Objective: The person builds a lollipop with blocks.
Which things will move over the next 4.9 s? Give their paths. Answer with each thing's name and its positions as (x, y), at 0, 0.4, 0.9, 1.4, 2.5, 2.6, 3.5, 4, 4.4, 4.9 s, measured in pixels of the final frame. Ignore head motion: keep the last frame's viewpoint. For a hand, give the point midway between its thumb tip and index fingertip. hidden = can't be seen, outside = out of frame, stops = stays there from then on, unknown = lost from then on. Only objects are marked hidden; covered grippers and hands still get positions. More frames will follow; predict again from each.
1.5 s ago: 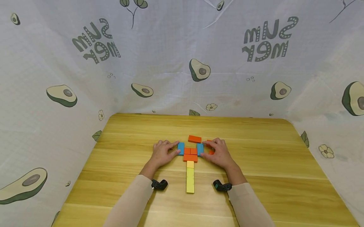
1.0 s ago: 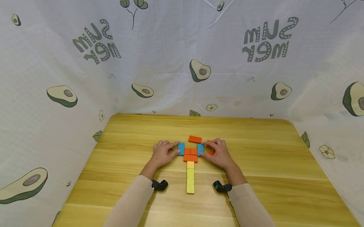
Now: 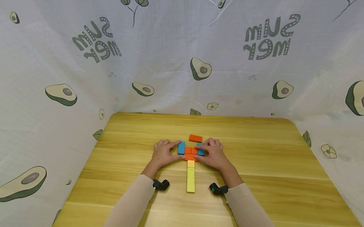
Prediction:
small orange square block: (212, 153) (212, 153) (212, 153) (212, 153) (212, 153) (212, 154) (211, 154) (203, 146) (194, 144) (189, 143)
right hand: (202, 154) (202, 153) (197, 150) (196, 151) (221, 156) (221, 157) (221, 157) (211, 148) (202, 146) (197, 144)

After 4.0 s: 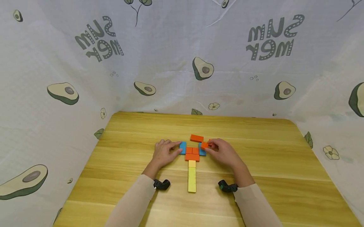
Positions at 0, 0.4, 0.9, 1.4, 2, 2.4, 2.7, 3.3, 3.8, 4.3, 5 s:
small orange square block: (205, 146) (195, 144) (190, 143) stops
small orange square block: (212, 143) (212, 143) (212, 143) (212, 143) (212, 143) (212, 143) (212, 143) (212, 141) (210, 141) (205, 142) (197, 141)
right hand: (213, 149) (204, 146) (199, 144) (198, 144) (198, 143) (212, 137) (220, 138) (220, 142) (219, 142) (213, 144) (204, 142)

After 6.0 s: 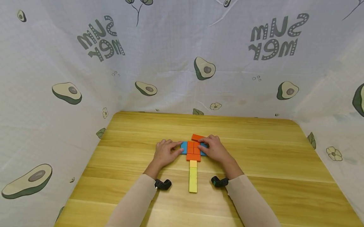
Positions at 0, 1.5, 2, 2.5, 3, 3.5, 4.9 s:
right hand: (205, 145) (210, 138) (207, 138) (206, 138) (207, 138) (207, 139) (211, 146)

